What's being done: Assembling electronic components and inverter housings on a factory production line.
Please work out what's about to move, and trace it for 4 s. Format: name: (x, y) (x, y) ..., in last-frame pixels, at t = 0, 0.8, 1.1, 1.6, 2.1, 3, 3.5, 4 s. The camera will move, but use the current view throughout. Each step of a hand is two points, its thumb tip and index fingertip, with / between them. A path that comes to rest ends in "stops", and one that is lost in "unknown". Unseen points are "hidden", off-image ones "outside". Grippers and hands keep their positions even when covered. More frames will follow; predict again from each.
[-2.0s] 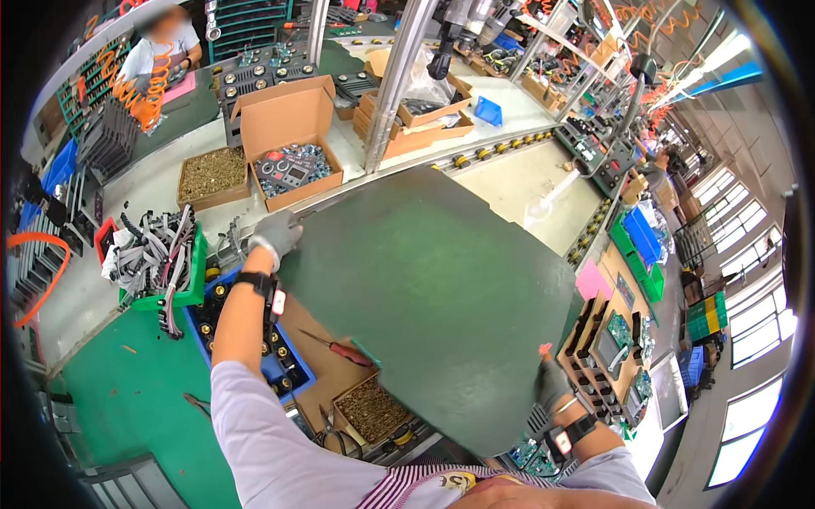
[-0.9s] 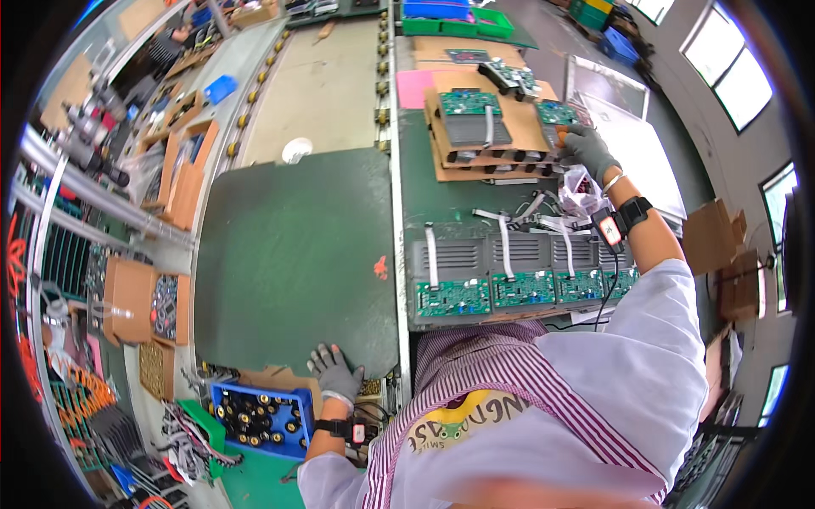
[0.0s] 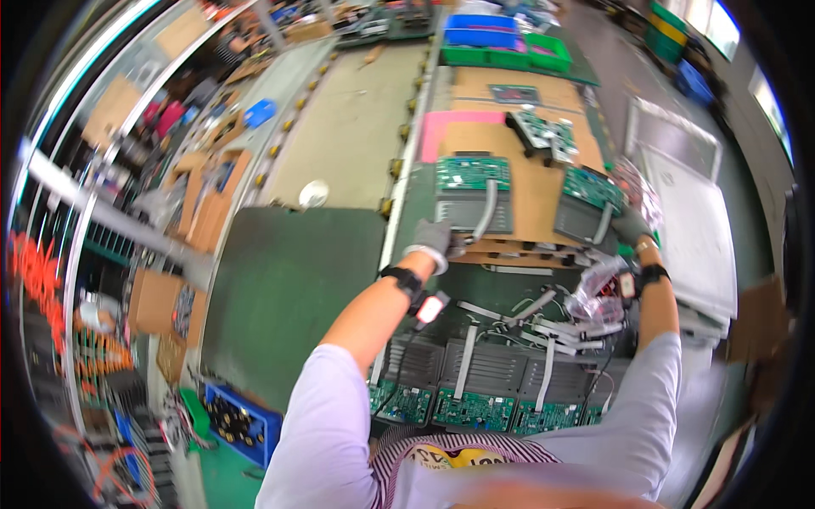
grey panel with green circuit board and ribbon cable: (588, 204) (342, 207) (266, 230) (249, 231) (241, 229) stops
grey panel with green circuit board and ribbon cable: (474, 195) (232, 372) (221, 392) (225, 365) (215, 335) (242, 258) (229, 268) hidden
left hand: (446, 221)/(450, 227) (220, 388)/(227, 383) (209, 413)/(216, 409) (211, 394)/(219, 384) (213, 368)/(216, 360) (234, 450)/(244, 446) outside outside
right hand: (616, 221)/(619, 217) (365, 201)/(376, 195) (280, 230)/(286, 224) (262, 233)/(268, 227) (226, 329)/(241, 336) (251, 264)/(255, 268) (224, 275)/(227, 274) (161, 430)/(164, 422)

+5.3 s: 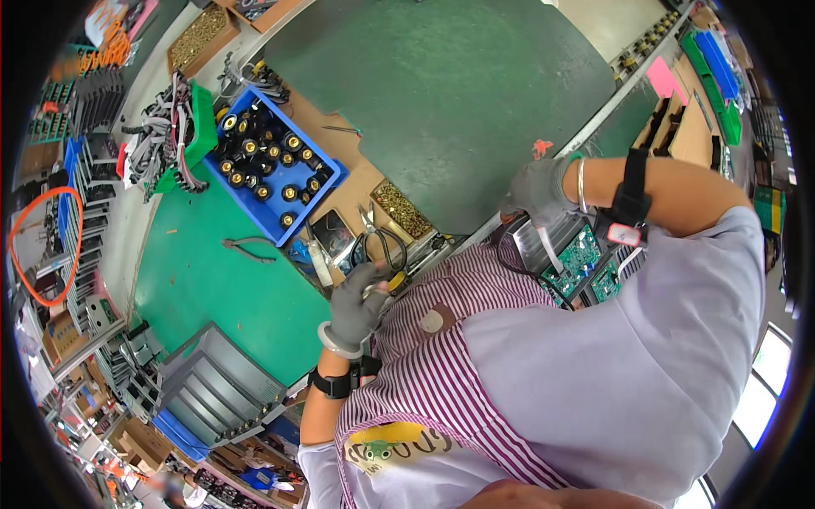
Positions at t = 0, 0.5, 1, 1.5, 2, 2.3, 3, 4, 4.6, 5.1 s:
grey L-shaped metal housing: (236, 372) (236, 372) (236, 372) (236, 372) (236, 372) (236, 372) (236, 372) (234, 362) (232, 421) (217, 405)
left hand: (382, 287)/(381, 267) (367, 301)/(363, 284) (493, 323)/(499, 304) (506, 350)/(512, 341) (399, 268)/(408, 264) (421, 256)/(427, 249) (435, 300)/(439, 291) (277, 369)/(284, 369) (284, 442)/(276, 432) (258, 433)/(260, 422)
right hand: (538, 226)/(513, 213) (562, 213)/(543, 205) (572, 308)/(549, 286) (610, 238)/(604, 209) (618, 181)/(614, 159) (606, 185)/(601, 164) (551, 380)/(543, 357) (277, 336)/(257, 322) (200, 386)/(186, 366) (187, 380)/(181, 364)

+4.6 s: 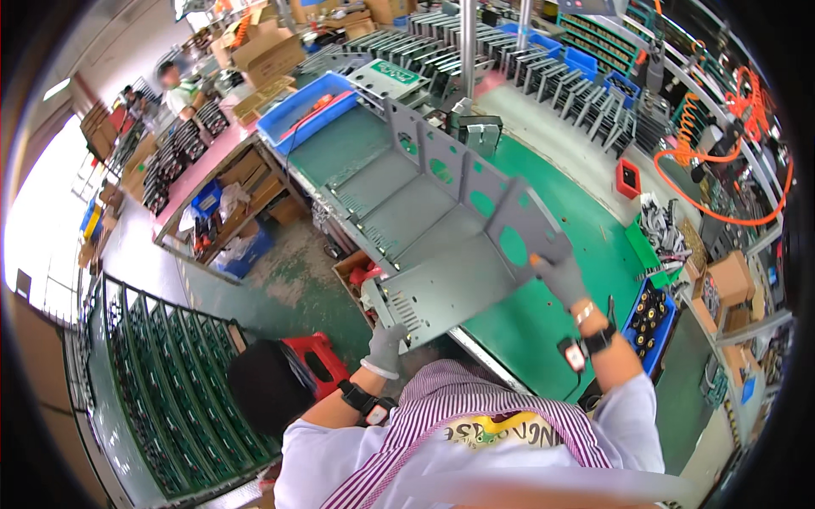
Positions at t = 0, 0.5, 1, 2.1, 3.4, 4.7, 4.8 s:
grey L-shaped metal housing: (465, 277) (460, 247) (608, 353) (695, 450) hidden hidden hidden
left hand: (407, 335)/(407, 317) (391, 284)/(401, 287) (548, 328)/(549, 328) (661, 428)/(648, 422) (289, 307)/(286, 301) (145, 204)/(146, 210) (146, 204)/(146, 210)
right hand: (534, 260)/(543, 242) (505, 222)/(513, 216) (651, 349)/(654, 343) (661, 487)/(668, 483) (299, 303)/(291, 304) (213, 184)/(222, 178) (214, 184)/(221, 179)

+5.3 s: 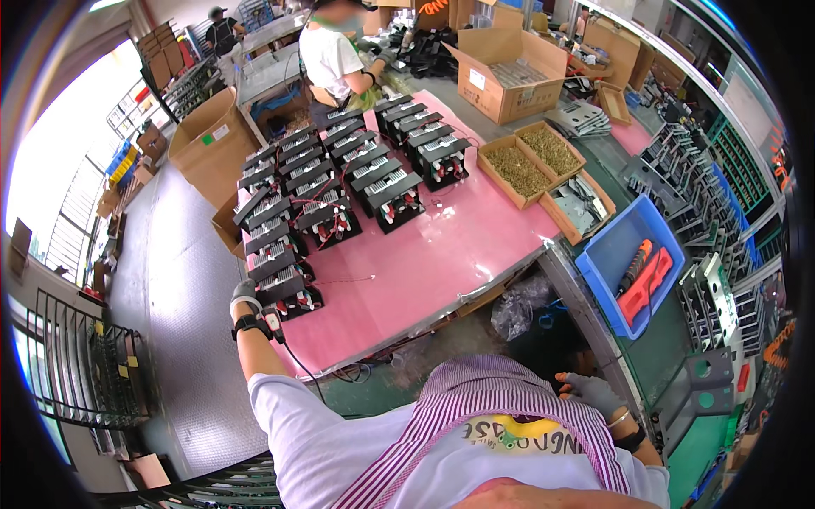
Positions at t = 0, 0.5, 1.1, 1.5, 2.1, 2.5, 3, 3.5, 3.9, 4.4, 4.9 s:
black module with finned heat sink: (281, 281) (280, 279) (397, 252) (490, 262) (579, 273) (627, 261) (642, 286) (653, 308) (680, 391) (678, 498) outside
black module with finned heat sink: (295, 302) (289, 309) (408, 303) (517, 316) (598, 311) hidden hidden hidden (673, 386) (674, 492) (669, 503)
silver metal plate with green circuit board: (722, 295) (722, 295) (722, 295) (711, 296) (700, 304) (708, 301) (753, 278) hidden outside hidden hidden
left hand: (257, 285)/(254, 285) (256, 281)/(259, 283) (363, 267)/(346, 264) (468, 269)/(435, 262) (553, 253)/(535, 246) (617, 243)/(598, 238) (651, 236)/(637, 233) (663, 279)/(655, 271) (705, 373)/(708, 365) (701, 491)/(704, 487) unknown
right hand: (563, 398)/(561, 375) (574, 386)/(569, 365) (731, 308)/(735, 295) (727, 296)/(729, 284) (714, 298)/(707, 295) (718, 292)/(715, 286) (752, 283)/(756, 260) unknown

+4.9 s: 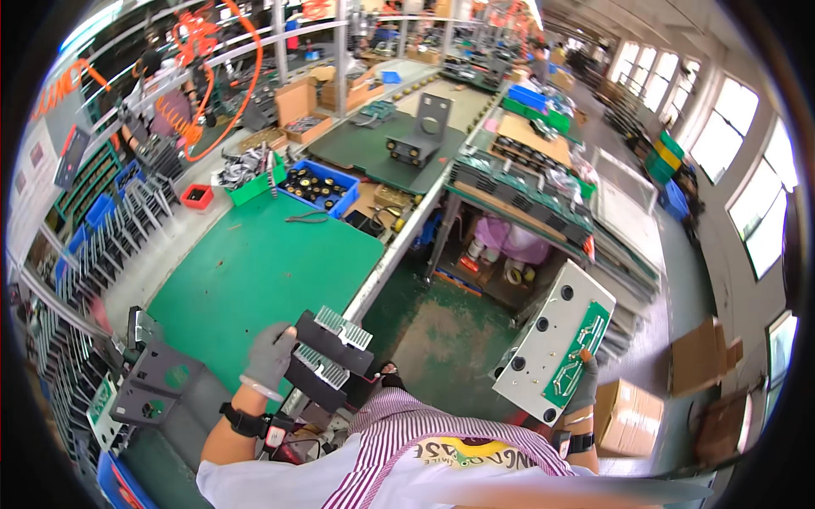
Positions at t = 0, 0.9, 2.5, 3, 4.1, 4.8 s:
black module with finned heat sink: (335, 340) (290, 286) (287, 274) (287, 256) (302, 228) (359, 114)
black module with finned heat sink: (317, 377) (299, 292) (303, 285) (300, 274) (285, 275) (334, 121)
silver metal plate with green circuit board: (556, 342) (335, 139) (340, 130) stops
left hand: (293, 334)/(293, 332) (264, 282)/(267, 291) (264, 275)/(265, 290) (308, 272)/(308, 274) (279, 278)/(284, 281) (334, 116)/(335, 120)
right hand: (582, 350)/(568, 341) (351, 131)/(347, 135) (331, 145)/(327, 139) (320, 250)/(308, 245) (297, 197)/(295, 198) (373, 97)/(372, 98)

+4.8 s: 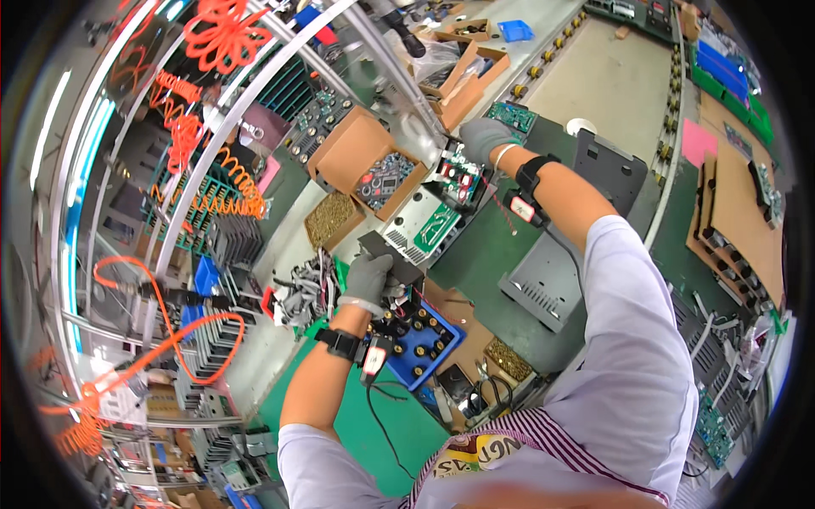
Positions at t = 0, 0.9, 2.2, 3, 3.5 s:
black module with finned heat sink: (391, 263) (421, 224) (415, 230) stops
left hand: (388, 255)/(393, 260) (412, 218)/(407, 225) (567, 393)/(568, 372) (583, 384)/(575, 384) (588, 386)/(576, 390)
right hand: (474, 147)/(475, 143) (447, 139)/(452, 134) (772, 215)/(778, 210) (761, 200)/(765, 207) (762, 199)/(771, 209)

